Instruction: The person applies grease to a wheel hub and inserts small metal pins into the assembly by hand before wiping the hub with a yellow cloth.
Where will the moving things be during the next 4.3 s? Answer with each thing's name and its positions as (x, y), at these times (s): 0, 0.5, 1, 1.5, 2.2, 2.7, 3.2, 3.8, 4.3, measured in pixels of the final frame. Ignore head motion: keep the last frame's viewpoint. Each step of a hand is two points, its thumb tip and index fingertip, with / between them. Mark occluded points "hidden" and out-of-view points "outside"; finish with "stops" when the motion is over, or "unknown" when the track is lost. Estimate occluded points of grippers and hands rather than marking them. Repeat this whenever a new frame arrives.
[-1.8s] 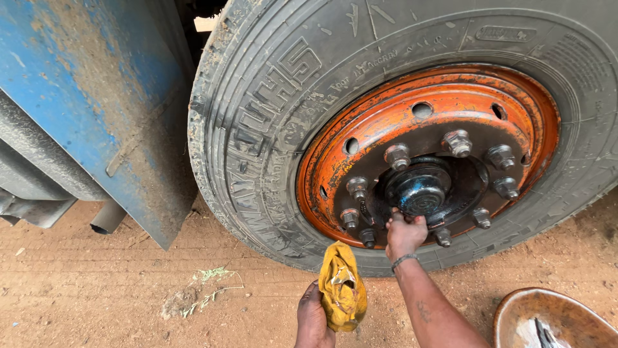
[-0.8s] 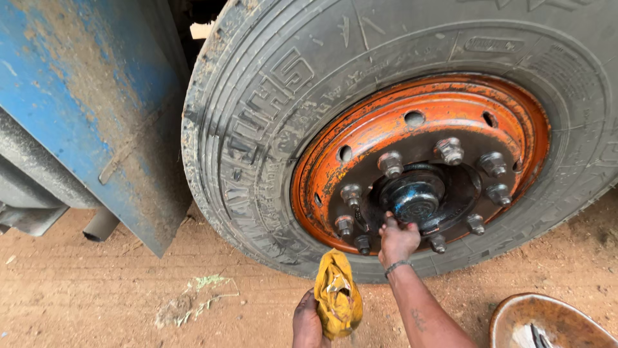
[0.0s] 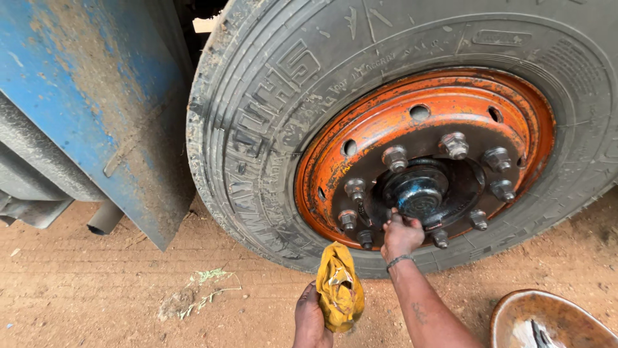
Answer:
right hand: (394, 208)/(397, 211) (399, 210)/(399, 210) (394, 209)/(398, 210) (395, 208)/(398, 209) (395, 208)/(402, 210) (396, 211)/(400, 209) (395, 209)/(402, 213) (394, 206)/(394, 206) (392, 188)/(386, 192)

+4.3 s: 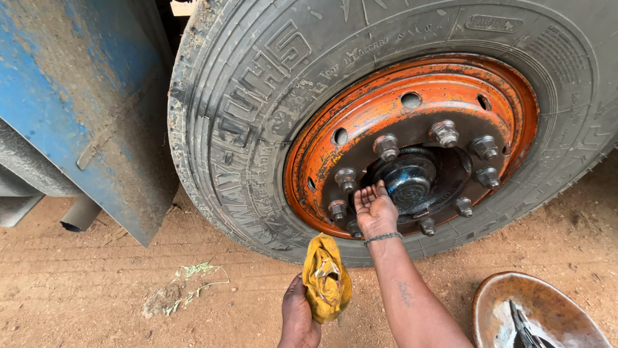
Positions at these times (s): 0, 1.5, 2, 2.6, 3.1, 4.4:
yellow cloth: (326, 278) (400, 326) (411, 337) (405, 341) (398, 337) (397, 334)
left hand: (302, 277)/(317, 268) (360, 187)/(363, 192) (362, 182)/(360, 190) (364, 185)/(364, 191) (362, 185)/(366, 194) (369, 183)/(372, 191)
right hand: (381, 182)/(375, 186) (410, 328)/(408, 320) (423, 345)/(417, 337) outside/(413, 344) (408, 345)/(408, 343) (404, 341)/(403, 337)

